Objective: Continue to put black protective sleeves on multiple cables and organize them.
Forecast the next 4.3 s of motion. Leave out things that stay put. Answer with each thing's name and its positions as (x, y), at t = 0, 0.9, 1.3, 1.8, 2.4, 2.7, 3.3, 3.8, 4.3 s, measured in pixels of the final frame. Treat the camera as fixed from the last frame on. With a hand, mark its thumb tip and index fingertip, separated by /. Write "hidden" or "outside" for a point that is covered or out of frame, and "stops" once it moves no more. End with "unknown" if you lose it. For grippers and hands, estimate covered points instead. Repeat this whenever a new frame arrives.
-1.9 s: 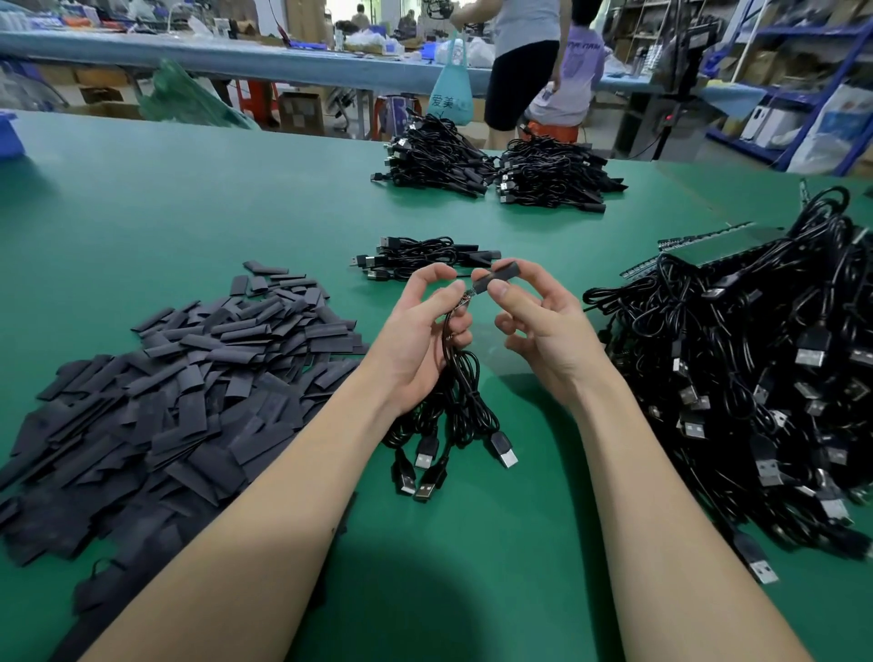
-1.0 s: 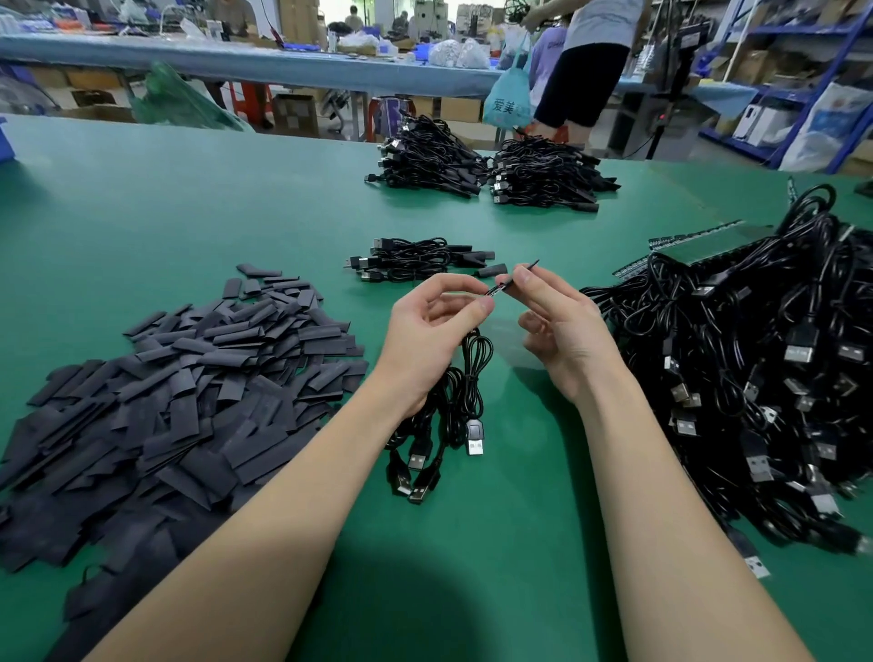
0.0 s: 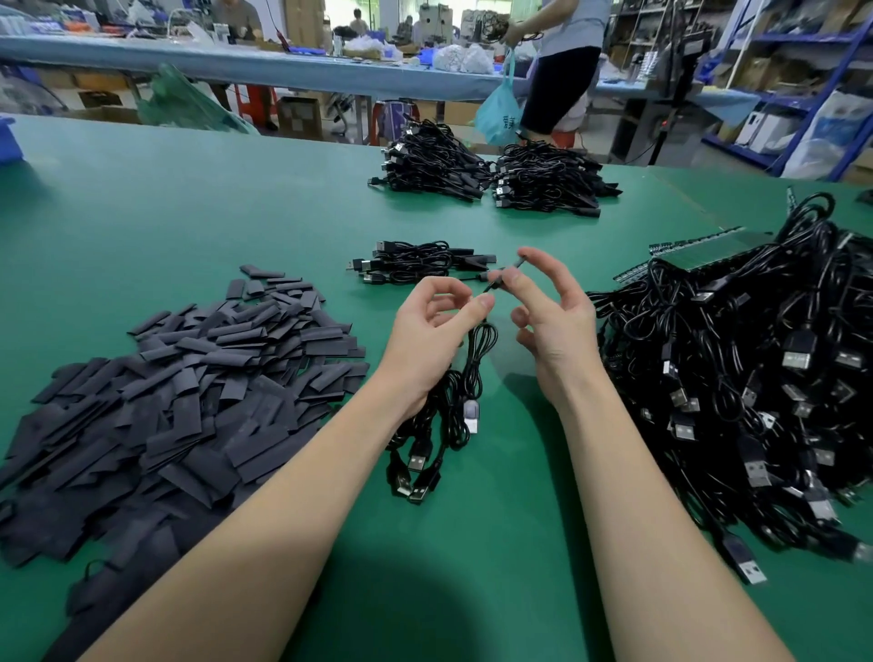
coiled black USB cable: (473, 362) (448, 260) hidden hidden hidden hidden hidden hidden hidden
coiled black USB cable: (426, 415) (426, 415) (426, 415) (430, 397) (432, 383) (433, 386) (455, 370) (468, 365) (483, 342)
coiled black USB cable: (452, 423) (452, 423) (452, 423) (452, 401) (455, 389) (458, 391) (466, 403) (472, 394) (467, 417)
coiled black USB cable: (400, 434) (400, 434) (400, 434) (393, 403) (395, 389) (397, 391) (409, 399) (413, 383) (389, 408)
flat black protective sleeve: (509, 272) (486, 258) hidden hidden hidden hidden hidden hidden hidden
left hand: (487, 299)/(469, 297) (432, 268)/(440, 260) (430, 323)/(434, 321) (427, 323)/(417, 308) (449, 295)/(446, 286) (452, 296)/(455, 289) (445, 305)/(434, 303) (457, 287)/(456, 278) (444, 322)/(445, 315)
right hand: (505, 269)/(517, 252) (494, 291)/(488, 289) (450, 326)/(444, 330) (443, 325)/(441, 329) (458, 287)/(459, 294) (455, 288)/(455, 294) (482, 285)/(485, 293) (484, 300)/(491, 309) (536, 260)/(537, 267)

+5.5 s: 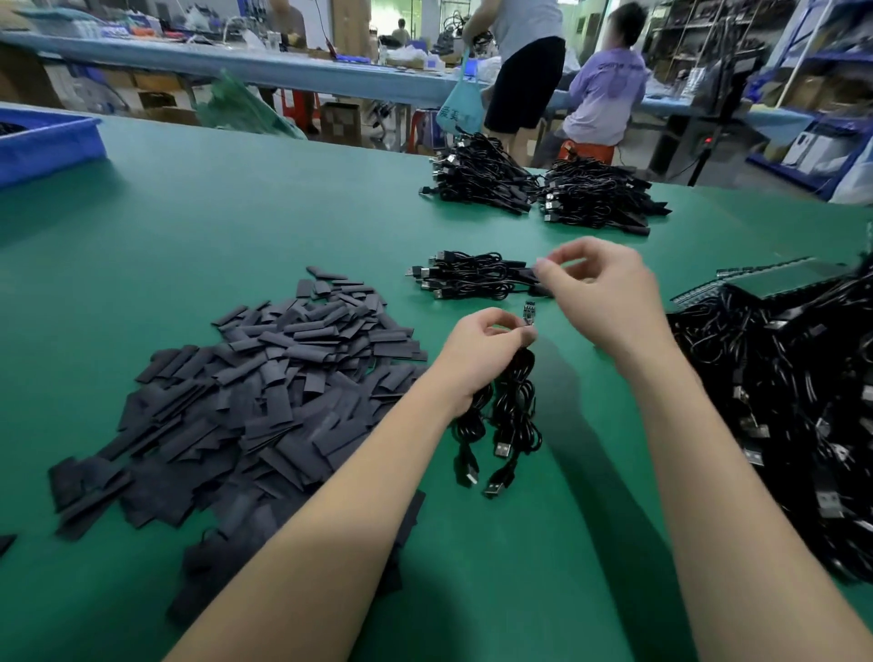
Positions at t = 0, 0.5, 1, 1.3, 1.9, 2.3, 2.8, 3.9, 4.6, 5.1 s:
coiled black USB cable: (513, 389) (512, 391) (511, 392) (508, 383) (507, 393) (500, 389) (489, 371) (496, 370) (514, 370) (528, 346)
flat black protective sleeve: hidden hidden (490, 286) (571, 300) (576, 297) (575, 307) (572, 315) (572, 305) (555, 302) (585, 296)
right hand: (536, 258)/(543, 271) (408, 358)/(392, 345) (498, 298)/(493, 290) (555, 312)/(565, 311) (561, 305)/(561, 293) (563, 317)/(555, 302) (558, 321)/(547, 308) (559, 306)/(544, 301) (554, 303)/(565, 284) (579, 287)/(595, 282)

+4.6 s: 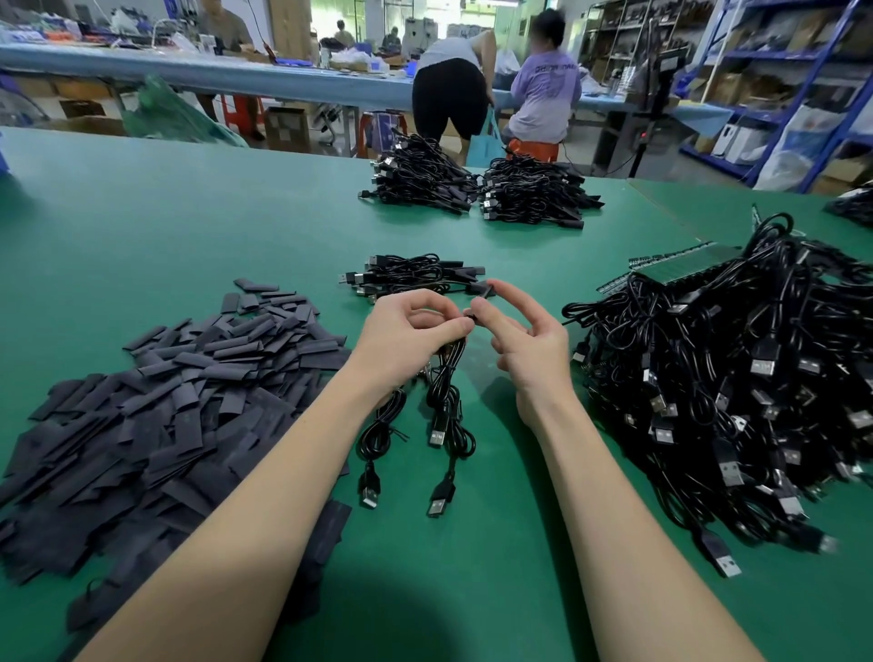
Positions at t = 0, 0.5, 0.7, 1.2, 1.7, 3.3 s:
coiled black USB cable: (445, 371) (457, 346) (446, 279) (433, 269) hidden hidden
coiled black USB cable: (379, 427) (379, 427) (379, 427) (379, 427) (387, 426) (403, 423)
flat black protective sleeve: (480, 300) (508, 292) (499, 259) (469, 270) hidden hidden
left hand: (471, 324)/(462, 323) (475, 354)/(455, 327) (448, 300)/(436, 285) (427, 270)/(425, 261) (419, 318)/(422, 322) (451, 318)/(452, 312)
right hand: (478, 301)/(489, 282) (500, 284)/(517, 278) (521, 286)/(529, 285) (491, 305)/(489, 316) (416, 369)/(432, 360) (461, 316)/(460, 323)

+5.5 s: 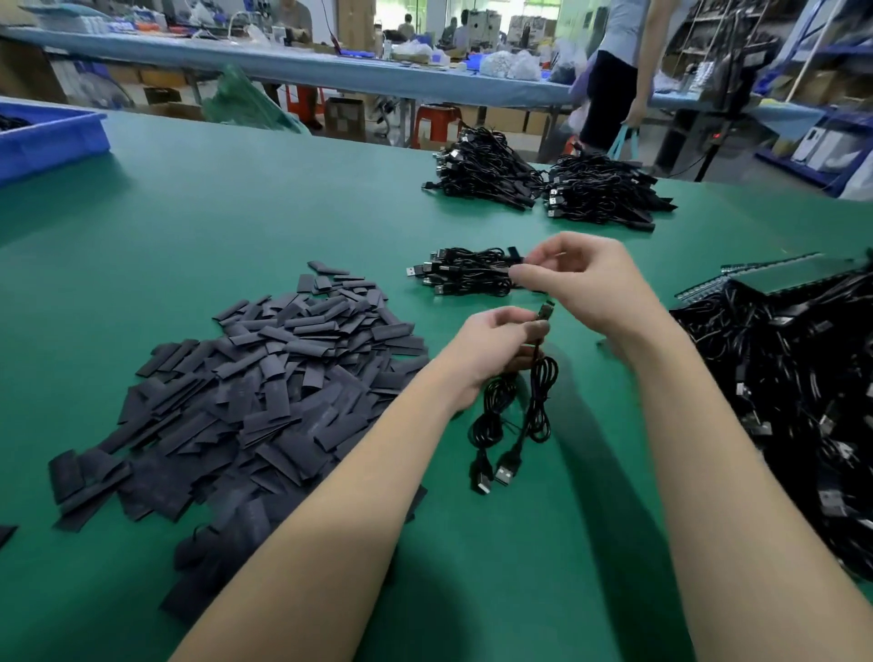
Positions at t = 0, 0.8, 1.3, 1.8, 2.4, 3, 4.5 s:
coiled black USB cable: (539, 400) (536, 403) (530, 399) (530, 387) (538, 378) (556, 345) hidden
coiled black USB cable: (492, 414) (492, 414) (492, 414) (492, 414) (492, 414) (492, 414) (506, 400)
flat black protective sleeve: (516, 257) (590, 295) (579, 301) (574, 301) (557, 294) (607, 287) hidden
left hand: (542, 327)/(538, 321) (551, 328)/(563, 327) (550, 328)/(547, 318) (551, 332)/(544, 323) (547, 318)/(536, 312) (562, 348)/(552, 325) (531, 313)/(531, 317)
right hand: (512, 269)/(524, 264) (570, 292)/(578, 290) (564, 305)/(558, 301) (565, 298)/(558, 299) (553, 292)/(565, 278) (603, 273)/(622, 272) (533, 306)/(551, 296)

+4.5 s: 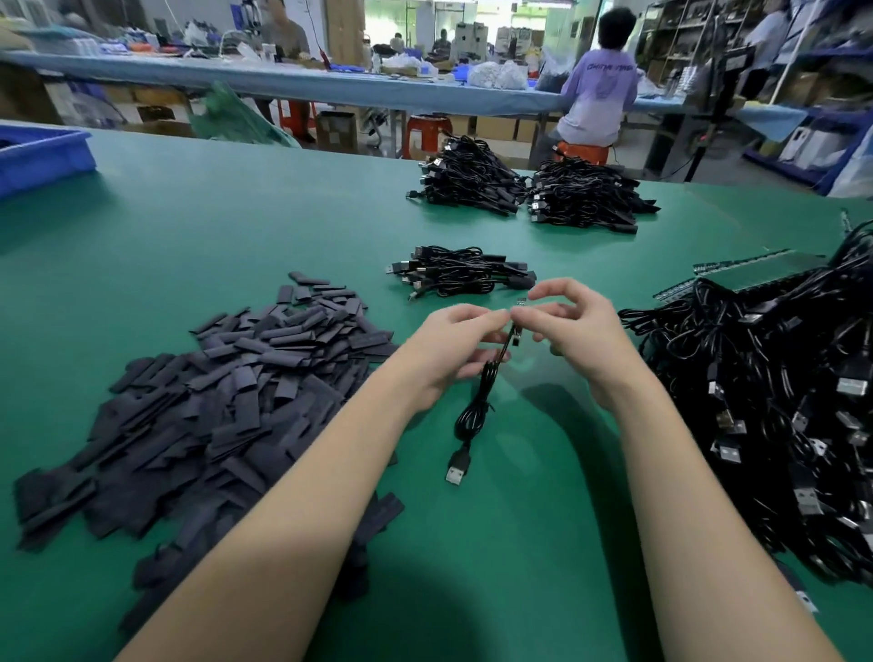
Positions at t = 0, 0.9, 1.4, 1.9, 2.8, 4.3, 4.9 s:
flat black protective sleeve: hidden hidden hidden hidden (555, 304) (546, 315) (536, 302)
right hand: (508, 310)/(527, 299) (370, 374)/(376, 352) (375, 361)/(379, 350) (470, 303)/(470, 290) (537, 307)/(544, 297) (533, 323)/(530, 313) (526, 311)/(538, 285)

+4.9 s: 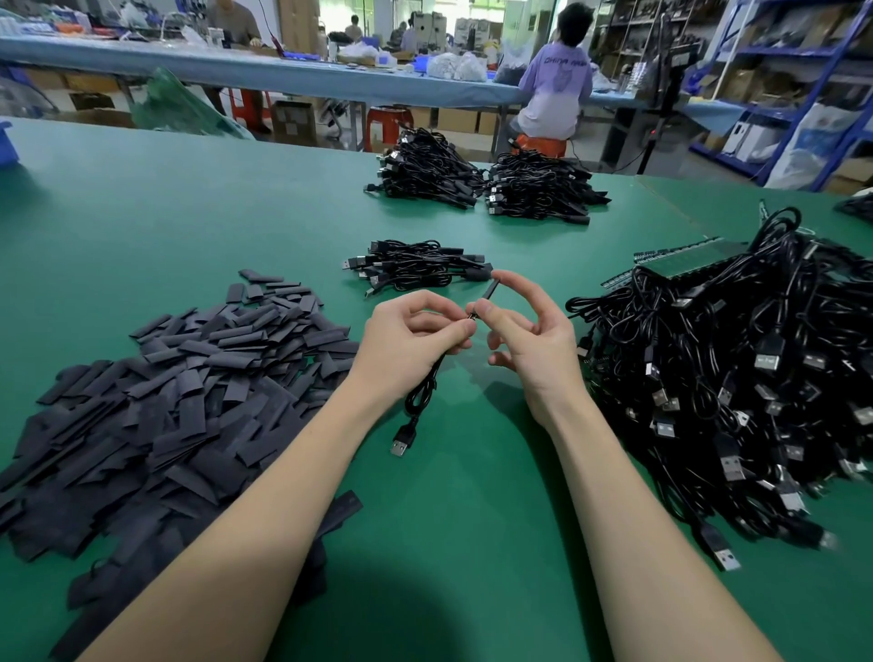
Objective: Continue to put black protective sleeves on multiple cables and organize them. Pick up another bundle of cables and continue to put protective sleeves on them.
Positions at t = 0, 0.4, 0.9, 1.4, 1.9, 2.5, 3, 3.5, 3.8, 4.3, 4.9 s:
coiled black USB cable: (423, 389) (421, 387) (430, 348) (442, 262) (430, 262) hidden hidden hidden hidden hidden hidden
bundle of black USB cables on circuit strip: (779, 246) (779, 246) (779, 246) (779, 246) (779, 246) (779, 246) (779, 246) (779, 246) (779, 246) (779, 246) (776, 226)
left hand: (471, 327)/(462, 323) (470, 323)/(460, 320) (453, 346)/(445, 313) (425, 244)/(438, 239) (436, 283)/(425, 268) (551, 273)/(551, 269) (663, 242)/(653, 254) (699, 223)/(661, 248) (686, 213)/(682, 230) (702, 188)/(689, 214) (752, 174)/(744, 192)
right hand: (477, 303)/(489, 276) (471, 306)/(482, 279) (492, 286)/(520, 264) (493, 309)/(492, 301) (485, 316)/(482, 313) (563, 302)/(554, 302) (704, 254)/(700, 256) (712, 257)/(703, 256) (747, 239)/(770, 218) (750, 276)/(758, 260) (768, 262)/(757, 267)

